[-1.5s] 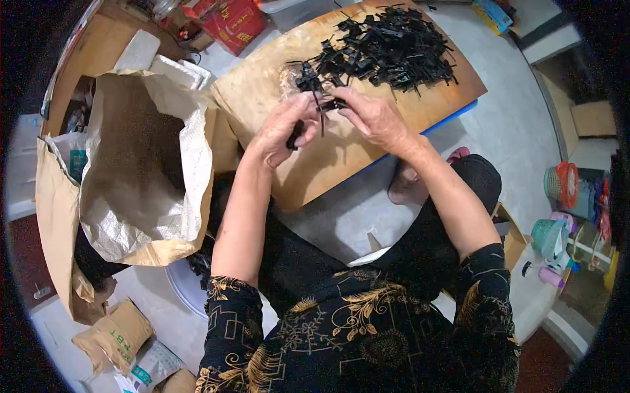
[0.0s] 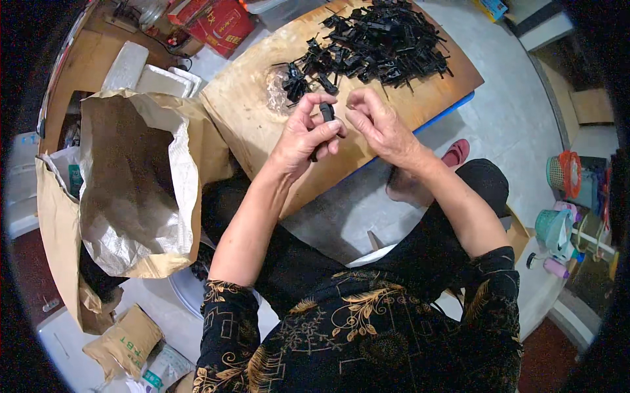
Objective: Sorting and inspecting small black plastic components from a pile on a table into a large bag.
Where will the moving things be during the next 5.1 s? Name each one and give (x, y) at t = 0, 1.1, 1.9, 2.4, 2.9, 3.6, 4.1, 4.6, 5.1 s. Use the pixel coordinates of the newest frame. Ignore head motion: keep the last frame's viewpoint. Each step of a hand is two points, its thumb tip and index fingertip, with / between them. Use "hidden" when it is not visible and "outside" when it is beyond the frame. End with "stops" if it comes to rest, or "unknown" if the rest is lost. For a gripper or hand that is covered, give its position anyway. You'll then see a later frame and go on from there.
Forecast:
small metal trimming blade: hidden hidden (353, 89) (353, 88) hidden hidden (357, 93) (352, 102) hidden
black plastic component: (314, 153) hidden (304, 133) (315, 152) hidden hidden (323, 140) (326, 146) (324, 149)
black plastic component: (327, 112) (310, 101) (308, 91) (336, 103) (336, 98) (327, 106) (341, 109) (339, 103) (334, 105)
left hand: (340, 124)/(336, 101) (320, 107)/(316, 92) (310, 96)/(311, 76) (335, 111)/(339, 91) (336, 107)/(337, 89) (328, 108)/(330, 93) (336, 104)/(347, 88) (347, 112)/(346, 91) (344, 114)/(341, 100)
right hand: (352, 115)/(350, 101) (320, 103)/(321, 109) (340, 100)/(337, 101) (339, 104)/(335, 101) (348, 97)/(336, 95) (333, 102)/(323, 100) (352, 100)/(343, 103) (357, 97)/(352, 115) (345, 107)/(344, 121)

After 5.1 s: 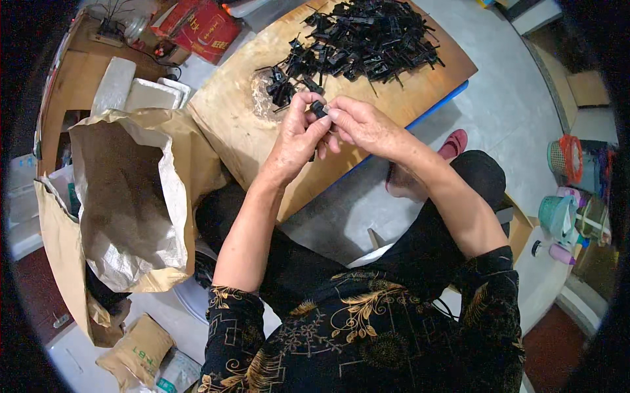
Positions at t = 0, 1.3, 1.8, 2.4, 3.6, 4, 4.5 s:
black plastic component: hidden (301, 96) (301, 108) (317, 120) (318, 126) (326, 126) (304, 115)
left hand: (329, 118)/(325, 103) (265, 194)/(247, 159) (304, 111)/(305, 94) (331, 127)/(322, 113) (315, 127)/(324, 105) (331, 132)/(333, 109) (308, 125)/(305, 102)
right hand: (329, 111)/(330, 124) (299, 105)/(308, 104) (330, 122)/(322, 117) (330, 121)/(335, 125) (329, 113)/(325, 114) (328, 119)/(325, 121) (313, 117)/(304, 119)

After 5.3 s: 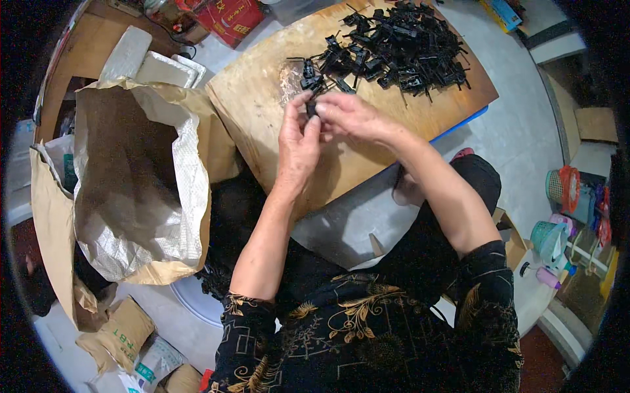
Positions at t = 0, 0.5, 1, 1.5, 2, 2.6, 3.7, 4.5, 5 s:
black plastic component: (312, 108) (307, 144) (330, 159) (331, 162) hidden hidden hidden hidden hidden
black plastic component: (344, 86) (343, 90) (354, 139) (349, 120) (339, 114) (333, 112) (341, 127) (312, 129) (280, 130)
left hand: (316, 118)/(310, 96) (296, 111)/(306, 119) (341, 123)/(355, 137) (351, 130)/(352, 110) (343, 128)/(343, 108) (336, 121)/(332, 99) (354, 139)/(348, 114) (325, 137)/(315, 122) (290, 136)/(278, 123)
right hand: (316, 107)/(308, 107) (348, 97)/(353, 87) (374, 139)/(355, 121) (366, 121)/(357, 111) (344, 119)/(336, 119) (336, 115)/(328, 114) (344, 127)/(342, 132) (322, 131)/(318, 136) (298, 110)/(301, 115)

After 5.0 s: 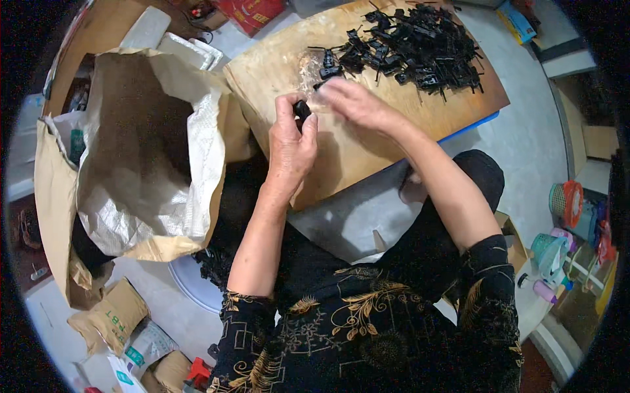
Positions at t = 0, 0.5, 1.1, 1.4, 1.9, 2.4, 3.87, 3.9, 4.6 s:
black plastic component: (320, 85) (328, 93) (341, 105) (319, 144) (329, 150) (341, 92) (346, 83) (348, 82) (389, 118)
left hand: (311, 118)/(300, 104) (214, 253)/(207, 244) (292, 213)/(276, 188) (336, 148)/(310, 116) (338, 150)/(325, 131) (360, 102)/(346, 79) (347, 78)/(345, 65) (344, 77)/(345, 64) (389, 119)/(396, 101)
right hand: (320, 94)/(322, 100) (350, 88)/(347, 76) (347, 101)/(350, 103) (338, 139)/(344, 145) (337, 138)/(343, 142) (380, 88)/(373, 92) (374, 86)/(367, 91) (373, 89)/(366, 93) (385, 108)/(381, 106)

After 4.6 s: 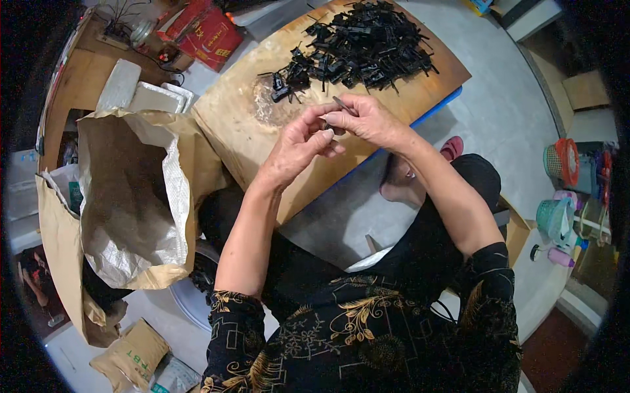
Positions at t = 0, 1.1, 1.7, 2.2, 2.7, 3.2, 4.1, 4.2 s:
small metal trimming blade: (341, 103) hidden hidden hidden (318, 91) hidden hidden hidden
black plastic component: (331, 127) (295, 109) (236, 116) hidden hidden hidden hidden hidden
black plastic component: hidden hidden hidden (293, 85) (309, 104) (313, 98) (306, 102) (304, 100)
left hand: (331, 128)/(337, 108) (297, 117)/(296, 100) (220, 101)/(225, 102) (257, 103)/(253, 94) (320, 123)/(306, 90) (316, 110)/(315, 89) (309, 113)/(306, 92) (309, 109)/(303, 87)
right hand: (329, 117)/(327, 117) (299, 109)/(291, 107) (288, 92)/(291, 85) (289, 71)/(298, 78) (311, 101)/(314, 110) (326, 96)/(318, 98) (310, 105)/(304, 106) (310, 103)/(305, 101)

